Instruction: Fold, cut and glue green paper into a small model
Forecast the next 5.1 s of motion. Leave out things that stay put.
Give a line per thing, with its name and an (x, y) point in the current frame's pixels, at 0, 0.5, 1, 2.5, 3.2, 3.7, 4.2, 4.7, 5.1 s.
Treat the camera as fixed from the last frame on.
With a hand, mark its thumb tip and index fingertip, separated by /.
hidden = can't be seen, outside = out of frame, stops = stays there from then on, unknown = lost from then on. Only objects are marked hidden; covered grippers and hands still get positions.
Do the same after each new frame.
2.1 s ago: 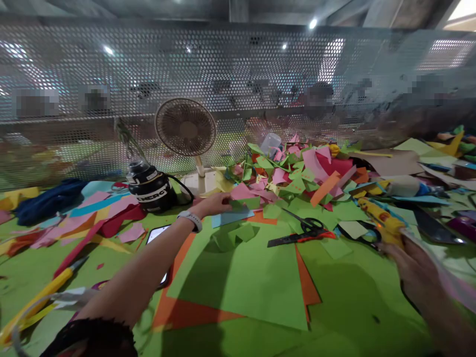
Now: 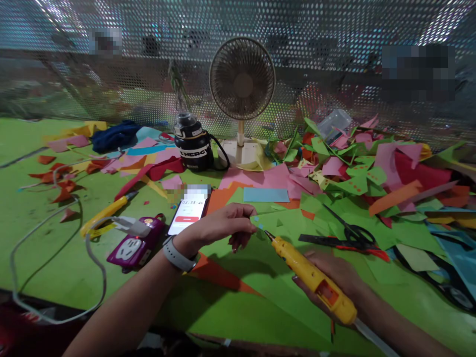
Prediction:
yellow hot glue gun: (314, 279) (312, 281) (308, 285) (412, 284) hidden hidden hidden (408, 279) (408, 279)
folded green paper model with blue dots: (269, 221) (269, 221) (270, 222) (263, 235) (268, 252) (268, 252) (269, 247) (265, 236) (261, 237)
left hand: (259, 232)/(250, 227) (259, 231)/(251, 229) (258, 231)/(249, 229) (249, 249)/(239, 240) (246, 266)/(247, 262) (242, 266)/(247, 263) (247, 256)/(245, 249) (251, 239)/(248, 237) (247, 239)/(244, 239)
right hand: (296, 277)/(298, 277) (297, 279)/(298, 282) (302, 284)/(297, 277) (421, 300)/(419, 284) (260, 207)/(256, 193) (249, 211)/(248, 197) (291, 168)/(258, 185) (302, 221)/(261, 221) (279, 289)/(249, 241)

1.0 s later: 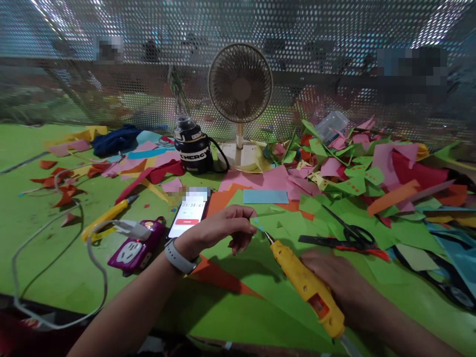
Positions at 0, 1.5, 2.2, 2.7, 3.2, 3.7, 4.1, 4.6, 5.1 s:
yellow hot glue gun: (308, 286) (423, 288) hidden hidden hidden (415, 280) stops
folded green paper model with blue dots: (269, 223) (263, 236) (267, 253) (267, 252) (267, 247) (264, 237) (260, 238) stops
left hand: (257, 232)/(248, 230) (248, 250)/(239, 242) (246, 268)/(247, 263) (243, 268)/(247, 264) (247, 257)/(245, 250) (251, 241)/(248, 238) (247, 240)/(244, 240) stops
right hand: (302, 284)/(297, 278) (422, 299)/(419, 283) (259, 208)/(255, 195) (249, 213)/(248, 198) (289, 170)/(257, 186) (300, 221)/(260, 222) (278, 289)/(248, 242) (273, 301)/(247, 247) (273, 302)/(245, 248)

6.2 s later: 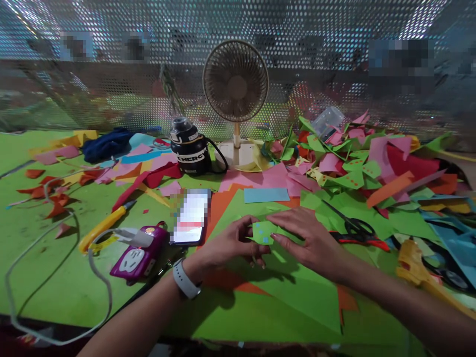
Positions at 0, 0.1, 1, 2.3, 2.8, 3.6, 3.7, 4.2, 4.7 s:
folded green paper model with blue dots: (266, 233) (267, 233) (271, 233) (270, 231) (274, 221) (266, 222) (257, 223) (259, 229) (256, 223)
left hand: (272, 253)/(264, 229) (271, 250)/(266, 225) (270, 247)/(268, 222) (272, 238)/(263, 216) (248, 215)/(251, 200) (274, 237)/(264, 235) (272, 237)/(263, 236) (274, 238)/(268, 239) (272, 233)/(268, 234)
right hand: (274, 237)/(263, 219) (273, 236)/(263, 220) (276, 228)/(266, 218) (276, 230)/(266, 220) (288, 223)/(281, 216) (328, 233)/(314, 218) (425, 263)/(410, 242) (420, 291)/(418, 271) unknown

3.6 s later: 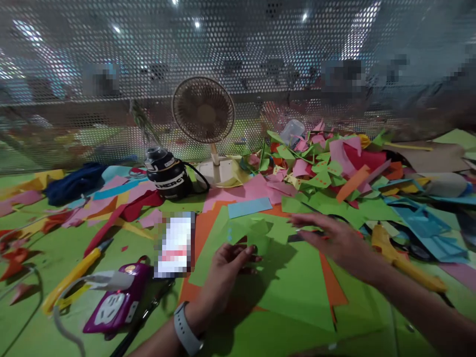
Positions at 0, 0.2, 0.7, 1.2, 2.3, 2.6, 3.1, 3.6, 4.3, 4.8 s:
yellow hot glue gun: (394, 254) (391, 251) (398, 251) hidden (289, 244) (288, 245) (289, 245) (289, 244) (344, 235) (385, 248)
folded green paper model with blue dots: (249, 234) (241, 236) (243, 242) (240, 237) (237, 237) (237, 237) (237, 236) (237, 236) (212, 224) (209, 221)
left hand: (256, 247)/(250, 247) (256, 248)/(249, 248) (258, 248)/(254, 251) (255, 244)/(253, 246) (254, 244)/(254, 244) (255, 246)/(253, 246) (254, 245)/(253, 245) (254, 246)/(253, 246) (230, 230)/(227, 230) (224, 227)/(218, 226)
right hand: (303, 233)/(291, 221) (388, 242)/(374, 226) (399, 269)/(393, 251) unknown

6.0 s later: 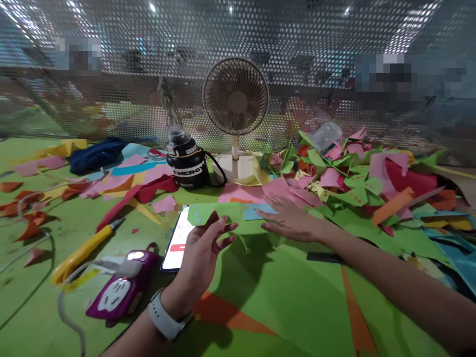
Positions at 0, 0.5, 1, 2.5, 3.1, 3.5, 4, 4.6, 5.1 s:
folded green paper model with blue dots: (212, 213) (213, 214) (233, 224) (248, 234) stops
left hand: (227, 218)/(222, 218) (229, 218)/(225, 219) (248, 231)/(242, 232) (259, 243)/(254, 244) (260, 244)/(258, 242) (259, 243)/(254, 243) (261, 244)/(258, 244) (263, 246)/(261, 246) (263, 248)/(261, 245)
right hand: (262, 228)/(255, 210) (254, 230)/(249, 211) (297, 193)/(260, 204) (262, 222)/(265, 225) (260, 234)/(250, 231) (270, 237)/(256, 226) (271, 275)/(256, 244) (271, 270)/(259, 244) (272, 266)/(262, 242)

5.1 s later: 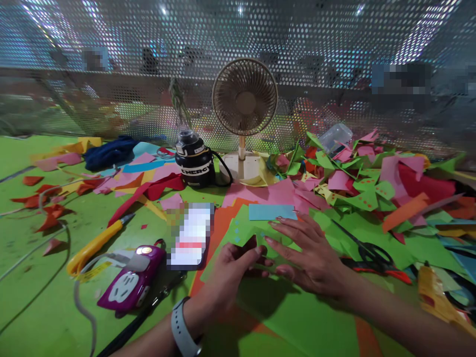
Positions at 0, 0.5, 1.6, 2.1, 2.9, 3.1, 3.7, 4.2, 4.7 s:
folded green paper model with blue dots: (251, 234) (252, 234) (253, 236) (253, 236) (258, 241) stops
left hand: (268, 250)/(266, 246) (269, 249)/(267, 246) (270, 250)/(267, 244) (270, 251)/(268, 247) (270, 252)/(267, 261) (271, 251)/(268, 257) (271, 251)/(267, 259) (273, 250)/(269, 256) (270, 252)/(264, 260)
right hand: (277, 268)/(267, 243) (275, 272)/(267, 243) (276, 270)/(266, 242) (279, 264)/(268, 242) (273, 242)/(269, 248) (273, 242)/(270, 247) (273, 238)/(276, 251) (270, 240)/(273, 250) (270, 240)/(270, 250)

